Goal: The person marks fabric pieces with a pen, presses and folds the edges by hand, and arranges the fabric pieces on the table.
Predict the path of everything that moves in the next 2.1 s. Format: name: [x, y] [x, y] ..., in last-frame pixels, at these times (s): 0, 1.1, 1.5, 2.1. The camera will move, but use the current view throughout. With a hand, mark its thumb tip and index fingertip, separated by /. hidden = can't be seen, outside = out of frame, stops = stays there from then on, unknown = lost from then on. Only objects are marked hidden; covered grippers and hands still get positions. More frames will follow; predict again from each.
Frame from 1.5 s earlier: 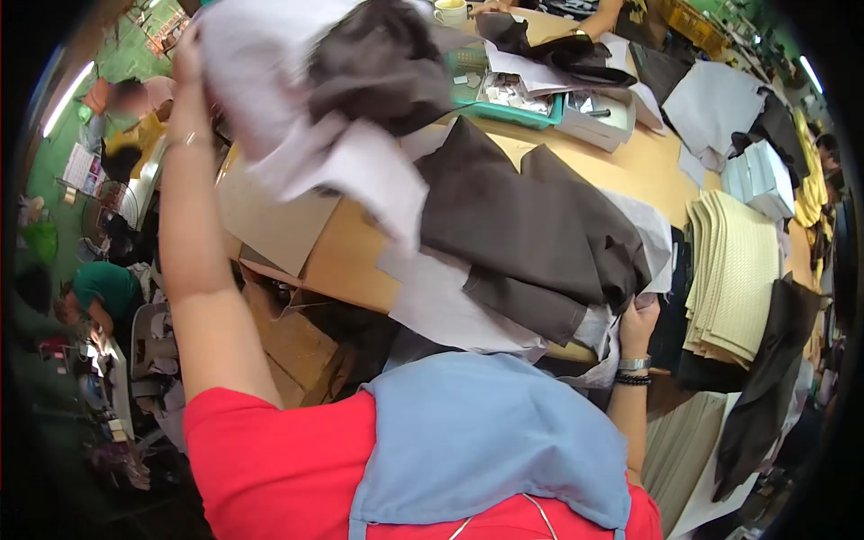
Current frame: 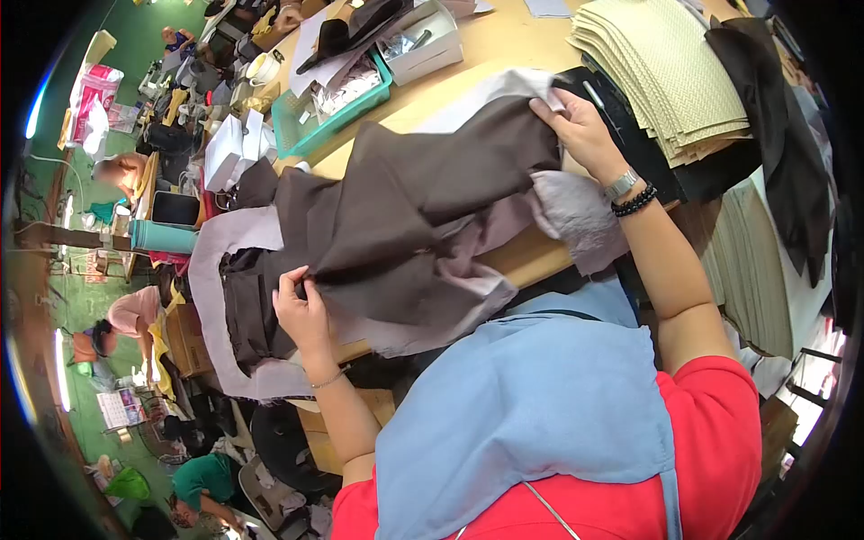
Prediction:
large dark brown fabric with lilac lining: [425, 216] [417, 238] [388, 254] [382, 270]
left hand: [307, 279]/[304, 272] [384, 307]/[366, 298] [491, 237]/[478, 208] [452, 252]/[429, 227]
right hand: [532, 106]/[526, 100] [527, 156]/[508, 160] [473, 220]/[483, 195] [469, 211]/[463, 212]

